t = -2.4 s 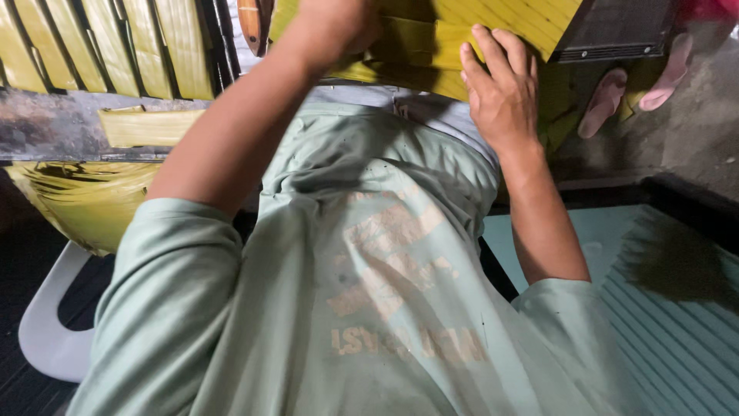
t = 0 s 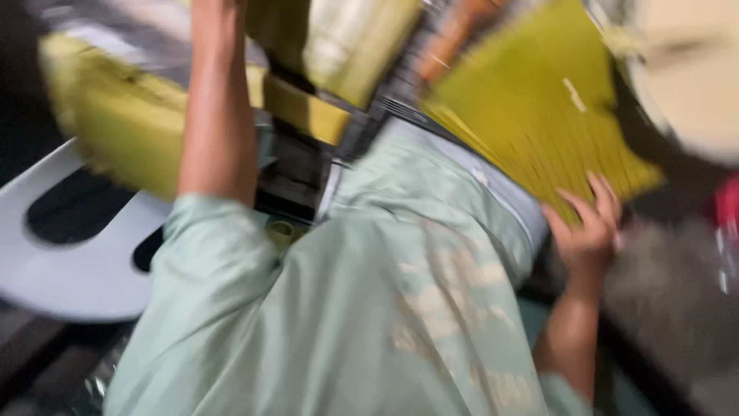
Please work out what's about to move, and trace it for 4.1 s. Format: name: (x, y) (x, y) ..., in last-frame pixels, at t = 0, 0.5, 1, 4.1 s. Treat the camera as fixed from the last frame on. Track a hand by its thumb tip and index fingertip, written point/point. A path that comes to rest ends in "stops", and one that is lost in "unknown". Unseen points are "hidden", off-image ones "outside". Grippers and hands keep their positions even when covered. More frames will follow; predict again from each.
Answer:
wooden-handled pastry brush: (464, 25) (494, 48) (525, 71) (453, 7)
banana leaf wrapper: (537, 116) (537, 116) (554, 147) (529, 110)
right hand: (545, 211)/(561, 198) (585, 216)/(587, 213) (576, 216)/(583, 215) (621, 174)/(643, 156)

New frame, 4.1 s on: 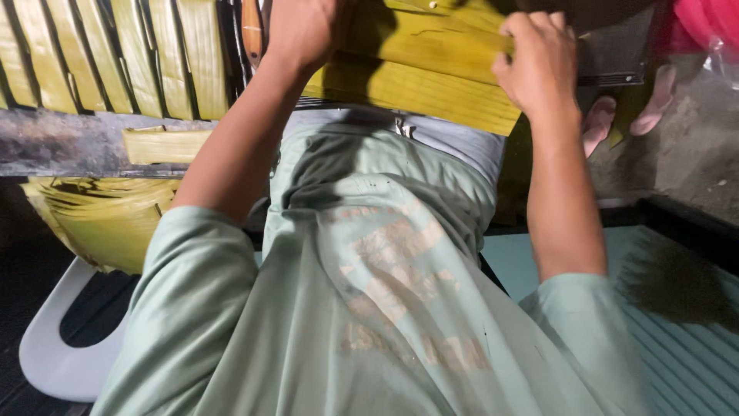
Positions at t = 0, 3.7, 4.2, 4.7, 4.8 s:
wooden-handled pastry brush: (251, 21) (251, 21) (296, 42) (341, 63) (353, 69)
left hand: (331, 17)/(331, 10) outside unknown
right hand: (502, 53)/(510, 23) (417, 115)/(434, 69) (422, 119)/(429, 92) (421, 109)/(425, 103) (419, 106)/(421, 100)

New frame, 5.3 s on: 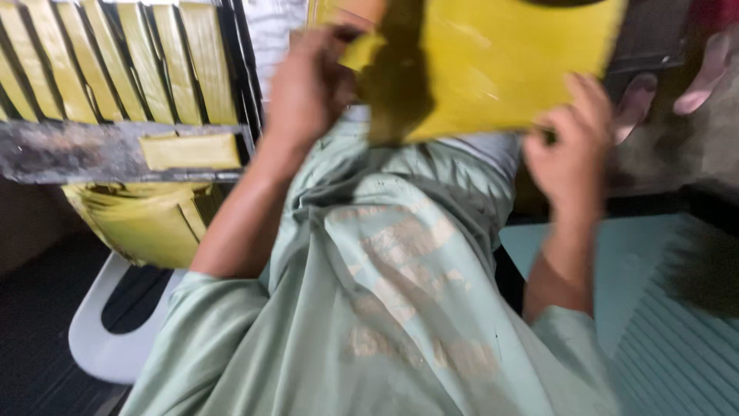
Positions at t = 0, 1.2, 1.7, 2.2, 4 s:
wooden-handled pastry brush: (356, 14) hidden hidden (258, 7) (258, 7)
banana leaf wrapper: (491, 67) (449, 30) (449, 30) (449, 30) (434, 25)
left hand: (342, 77)/(348, 40) outside unknown
right hand: (539, 134)/(548, 133) (499, 86)/(510, 84) (503, 85)/(510, 79) (503, 81)/(510, 76) (521, 58)/(516, 48)

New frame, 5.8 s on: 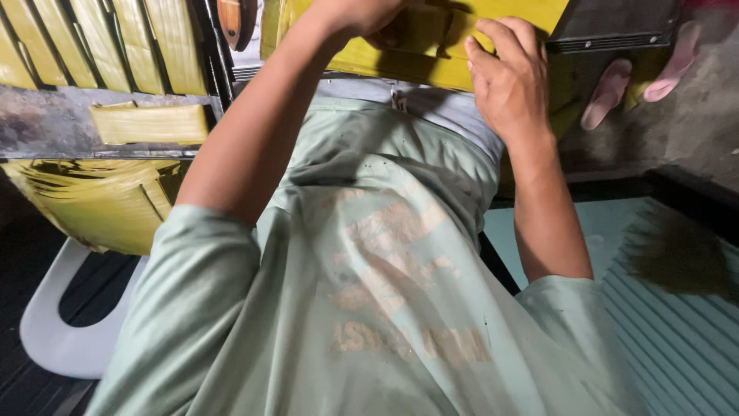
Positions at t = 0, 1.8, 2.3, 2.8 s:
banana leaf wrapper: (427, 29) hidden outside outside
right hand: (475, 65)/(469, 50) (490, 48)/(497, 23) (432, 95)/(444, 47) (452, 99)/(465, 63)

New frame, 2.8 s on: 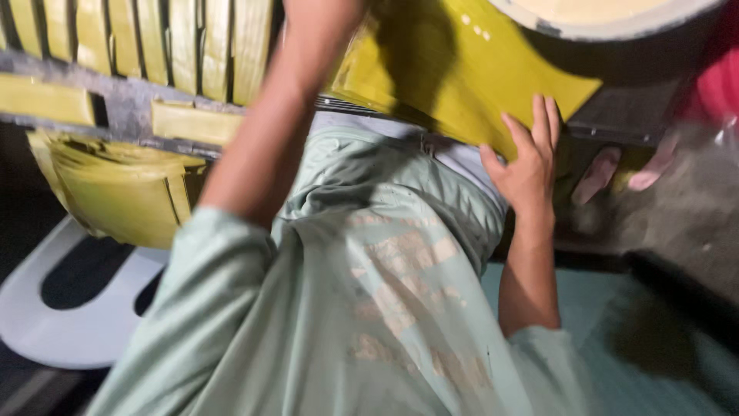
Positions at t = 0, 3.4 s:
banana leaf wrapper: (473, 69) (463, 54)
left hand: (377, 19)/outside (385, 55)/(395, 34)
right hand: (486, 145)/(503, 116) (517, 92)/(514, 75)

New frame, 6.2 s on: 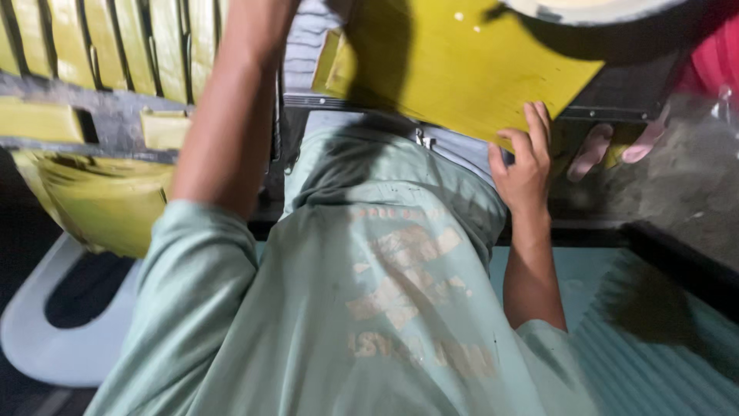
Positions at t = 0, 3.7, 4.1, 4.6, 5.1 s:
banana leaf wrapper: (468, 67) (442, 62) (438, 69) (447, 62) (452, 67)
left hand: (340, 13)/outside (365, 61)/(373, 35) (495, 135)/(515, 71) unknown
right hand: (493, 147)/(503, 137) (508, 105)/(500, 87) (510, 121)/(534, 95) (490, 98)/(492, 77) (481, 107)/(485, 82)

